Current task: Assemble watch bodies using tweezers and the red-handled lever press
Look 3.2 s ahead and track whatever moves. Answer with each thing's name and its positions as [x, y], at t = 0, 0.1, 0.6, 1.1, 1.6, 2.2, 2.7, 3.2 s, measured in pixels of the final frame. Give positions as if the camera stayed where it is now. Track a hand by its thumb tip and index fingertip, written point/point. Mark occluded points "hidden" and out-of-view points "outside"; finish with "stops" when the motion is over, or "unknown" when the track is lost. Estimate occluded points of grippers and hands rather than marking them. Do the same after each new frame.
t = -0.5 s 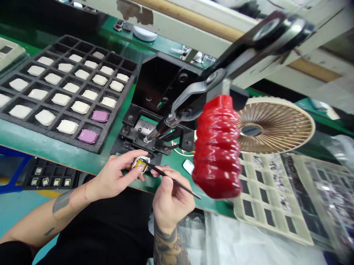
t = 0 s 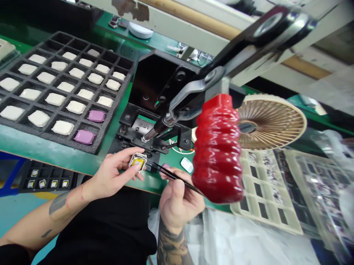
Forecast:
watch body with yellow battery: [138, 162] [139, 163] [138, 164] [137, 166] [138, 172] [141, 175] [142, 173] [148, 179]
black tweezers: [175, 177] [171, 175] [245, 232] [214, 197] [201, 182] stops
left hand: [140, 169]/[144, 151] [137, 166]/[145, 151] [132, 162]/[136, 148] [138, 168]/[137, 162] [139, 176]/[141, 166] [143, 181]/[143, 169] [145, 177]/[143, 169] [152, 183]/[145, 189]
right hand: [175, 176]/[176, 172] [172, 175]/[171, 171] [258, 236]/[242, 230] [235, 143]/[236, 132] [276, 198]/[263, 183] [260, 174]/[268, 177] [316, 184]/[306, 173] [156, 178]/[154, 175]

